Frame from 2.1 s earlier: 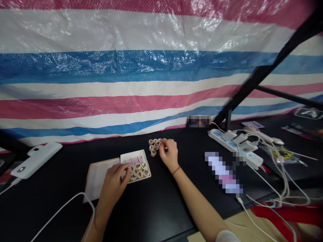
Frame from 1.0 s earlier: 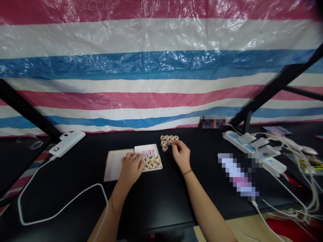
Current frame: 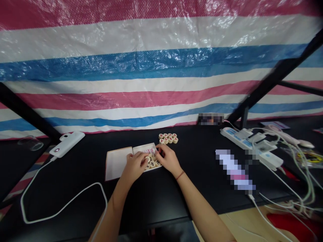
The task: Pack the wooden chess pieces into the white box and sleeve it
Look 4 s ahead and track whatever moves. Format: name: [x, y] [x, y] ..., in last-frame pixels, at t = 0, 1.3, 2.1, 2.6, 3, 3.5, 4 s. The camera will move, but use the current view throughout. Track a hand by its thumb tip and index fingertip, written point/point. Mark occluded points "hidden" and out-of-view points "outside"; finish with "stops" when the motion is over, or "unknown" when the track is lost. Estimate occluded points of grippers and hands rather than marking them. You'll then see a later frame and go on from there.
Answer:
round wooden chess piece: [147, 159] [174, 146] [168, 147] hidden hidden hidden hidden
round wooden chess piece: hidden [143, 150] [152, 157] [171, 146] [168, 145] stops
left hand: [146, 159]/[149, 156] [145, 151]/[146, 147] [151, 156]/[150, 153] [146, 153]/[148, 151] [154, 170]/[152, 155] [147, 158]/[148, 158] [142, 155]/[145, 156]
right hand: [157, 151]/[155, 149] [174, 147]/[174, 146] [151, 160]/[148, 156] [172, 148]/[172, 145] [169, 148]/[168, 146] [153, 148]/[148, 147] [148, 151]/[147, 151]

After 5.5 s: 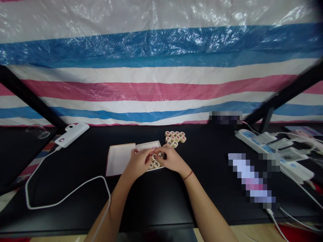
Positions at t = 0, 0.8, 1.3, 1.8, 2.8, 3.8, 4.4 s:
round wooden chess piece: [154, 155] [184, 142] [180, 146] stops
round wooden chess piece: hidden [157, 164] [156, 164] [156, 165] [161, 153] [186, 146] hidden
round wooden chess piece: hidden [161, 157] [161, 157] [161, 157] hidden [163, 154] [186, 146]
left hand: [149, 156]/[155, 152] [151, 157]/[153, 160] [160, 159]/[157, 150] [160, 170]/[161, 156] [158, 152]/[158, 150] [159, 155]/[160, 155] [159, 172]/[156, 161]
right hand: [156, 156]/[152, 155] [183, 142]/[182, 143] [175, 146]/[174, 141] [181, 146]/[180, 144] [161, 156]/[158, 150] [165, 158]/[162, 153] [188, 150]/[187, 146]

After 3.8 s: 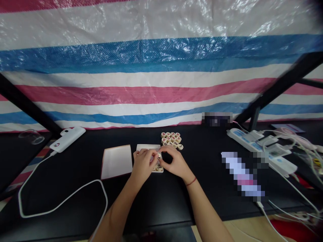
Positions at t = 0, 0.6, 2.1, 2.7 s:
round wooden chess piece: [159, 155] [181, 147] stops
round wooden chess piece: hidden [152, 167] [155, 160] [167, 153]
left hand: [155, 156]/[156, 156] [155, 173]/[153, 162] [152, 164]/[152, 157] [146, 169]/[146, 166]
right hand: [161, 159]/[158, 154] [183, 150]/[183, 147] [159, 163]/[155, 159] [170, 156]/[167, 154]

